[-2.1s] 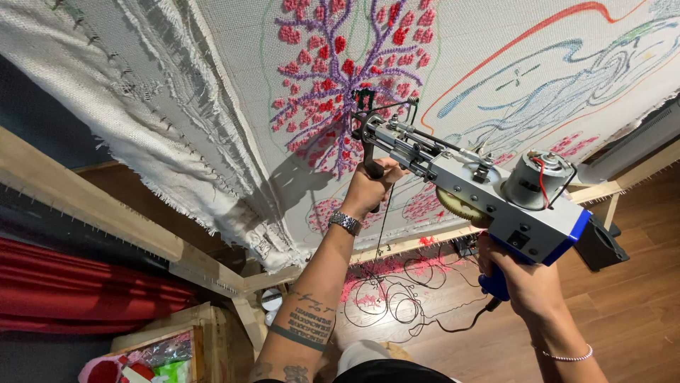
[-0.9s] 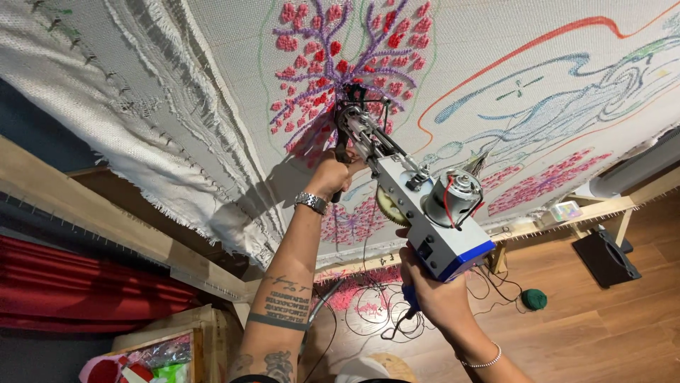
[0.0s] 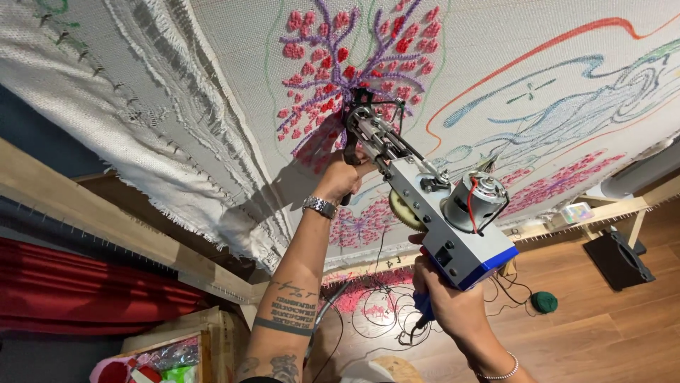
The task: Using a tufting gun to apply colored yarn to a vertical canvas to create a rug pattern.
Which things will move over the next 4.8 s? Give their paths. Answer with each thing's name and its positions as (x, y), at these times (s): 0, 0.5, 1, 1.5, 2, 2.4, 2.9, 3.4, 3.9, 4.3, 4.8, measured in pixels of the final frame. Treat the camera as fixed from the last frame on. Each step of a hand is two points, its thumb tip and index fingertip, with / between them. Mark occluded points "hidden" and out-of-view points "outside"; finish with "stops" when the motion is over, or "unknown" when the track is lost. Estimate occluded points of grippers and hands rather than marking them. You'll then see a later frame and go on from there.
silver and blue tufting gun: (430, 200) (435, 203) (437, 195) (455, 199) (499, 218) (485, 212) (473, 197) (438, 193) (439, 194) (475, 204) (494, 211)
left hand: (372, 169)/(378, 160) (379, 165)/(381, 161) (372, 165)/(380, 155) (392, 174)/(394, 164) (421, 189)/(424, 195) (422, 199)/(412, 205) (415, 189)/(414, 189) (385, 164)/(377, 170) (389, 162)/(392, 160) (390, 184)/(394, 169) (418, 184)/(423, 191)
right hand: (421, 266)/(420, 252) (425, 268)/(424, 253) (436, 261)/(432, 247) (463, 269)/(463, 259) (511, 287)/(508, 275) (503, 281)/(503, 271) (489, 260)/(485, 254) (445, 252)/(446, 245) (441, 253)/(439, 242) (488, 267)/(490, 259) (508, 283)/(505, 269)

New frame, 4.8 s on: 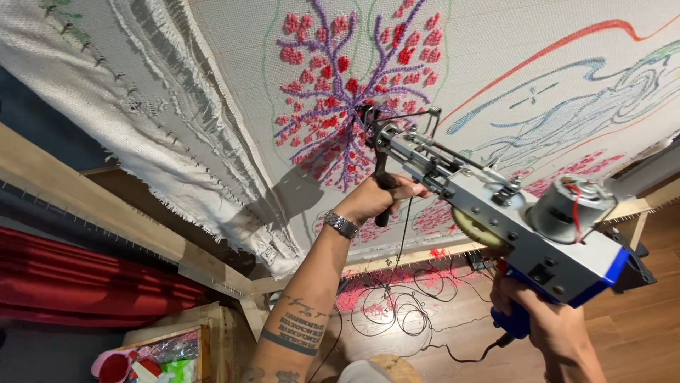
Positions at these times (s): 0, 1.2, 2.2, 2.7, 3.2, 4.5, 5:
silver and blue tufting gun: (495, 213) (442, 192) (492, 207) (487, 212) (470, 211) (432, 197) (469, 212)
left hand: (419, 186)/(424, 193) (387, 167)/(380, 166) (414, 179)/(414, 191) (413, 190)/(420, 194) (406, 195)/(410, 200) (383, 168)/(388, 167) (403, 187)/(399, 191)
right hand: (510, 285)/(506, 271) (451, 257)/(454, 253) (509, 273)/(506, 262) (508, 280)/(498, 263) (488, 275)/(475, 254) (440, 258)/(439, 245) (485, 275)/(484, 270)

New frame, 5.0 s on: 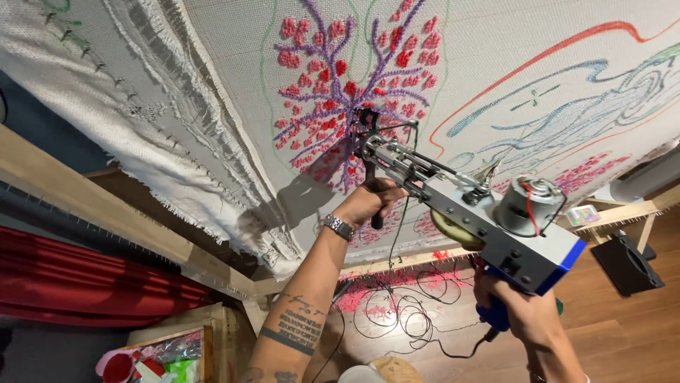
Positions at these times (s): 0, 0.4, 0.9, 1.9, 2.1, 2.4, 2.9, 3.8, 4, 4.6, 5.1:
silver and blue tufting gun: (470, 215) (479, 217) (461, 210) (437, 206) (439, 204) (445, 203) (485, 223) (469, 226) (466, 225) (451, 226) (456, 231)
left hand: (403, 190)/(400, 194) (413, 193)/(416, 198) (404, 198)/(406, 202) (387, 180)/(385, 184) (389, 174)/(377, 178) (389, 176)/(372, 181) (410, 193)/(413, 199) (411, 209)/(399, 218) (411, 206)/(403, 210) (401, 200)/(391, 203) (402, 204)/(394, 208)
right hand: (486, 280)/(485, 274) (495, 286)/(490, 271) (478, 274)/(464, 251) (446, 266)/(441, 252) (448, 264)/(443, 253) (453, 264)/(447, 255) (500, 290)/(492, 274) (484, 290)/(477, 274) (480, 289)/(471, 270) (463, 290)/(460, 273) (468, 295)/(466, 282)

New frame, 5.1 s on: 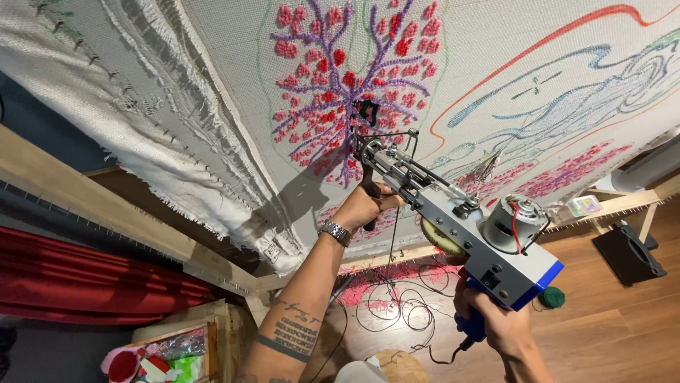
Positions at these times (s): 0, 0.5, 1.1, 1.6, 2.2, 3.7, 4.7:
silver and blue tufting gun: (458, 228) (446, 216) (450, 223) (451, 226) (454, 231) (435, 209) (437, 212)
left hand: (403, 201)/(395, 204) (394, 190)/(384, 194) (396, 194)/(388, 200) (397, 197)/(387, 202) (399, 205)/(392, 204) (385, 179)/(381, 175) (378, 180)/(383, 178)
right hand: (471, 293)/(468, 280) (457, 281)/(447, 261) (460, 290)/(457, 277) (461, 293)/(458, 280) (467, 299)/(462, 287) (442, 272)/(435, 255) (445, 274)/(442, 264)

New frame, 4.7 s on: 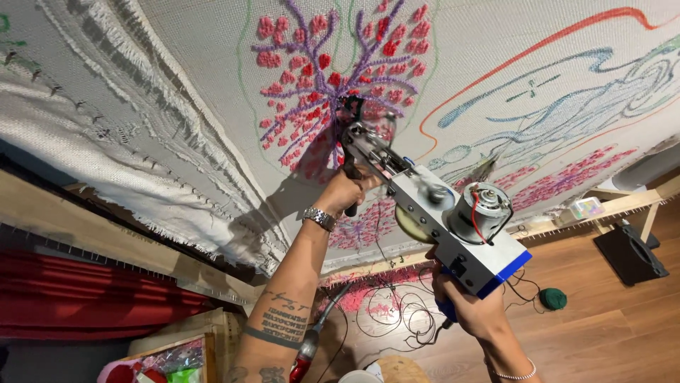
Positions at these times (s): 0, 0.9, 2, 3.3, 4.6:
silver and blue tufting gun: (432, 213) (484, 225) (496, 226) (467, 220) (426, 205)
left hand: (373, 182)/(378, 180) (416, 196)/(414, 201) (344, 141)/(352, 140) (406, 199)/(406, 204) (381, 178)/(375, 173)
right hand: (441, 277)/(439, 266) (502, 299)/(493, 284) (513, 302)/(506, 284) (487, 293)/(472, 265) (430, 270)/(432, 272)

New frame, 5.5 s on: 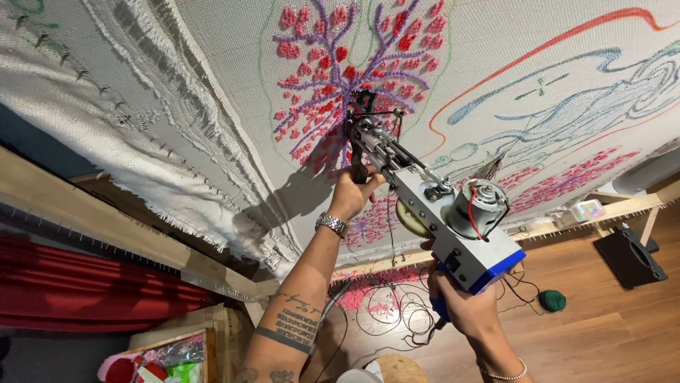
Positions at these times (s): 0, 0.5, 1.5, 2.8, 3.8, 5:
silver and blue tufting gun: (432, 210) (436, 210) (444, 208) (471, 224) (471, 225) (435, 213)
left hand: (383, 179)/(376, 173) (380, 176)/(377, 172) (387, 178)/(376, 169) (413, 207)/(410, 208) (414, 208)/(407, 213) (383, 185)/(378, 179)
right hand: (435, 273)/(433, 258) (437, 274)/(434, 259) (454, 277)/(454, 262) (492, 301)/(484, 279) (495, 303)/(484, 282) (443, 279)/(437, 259)

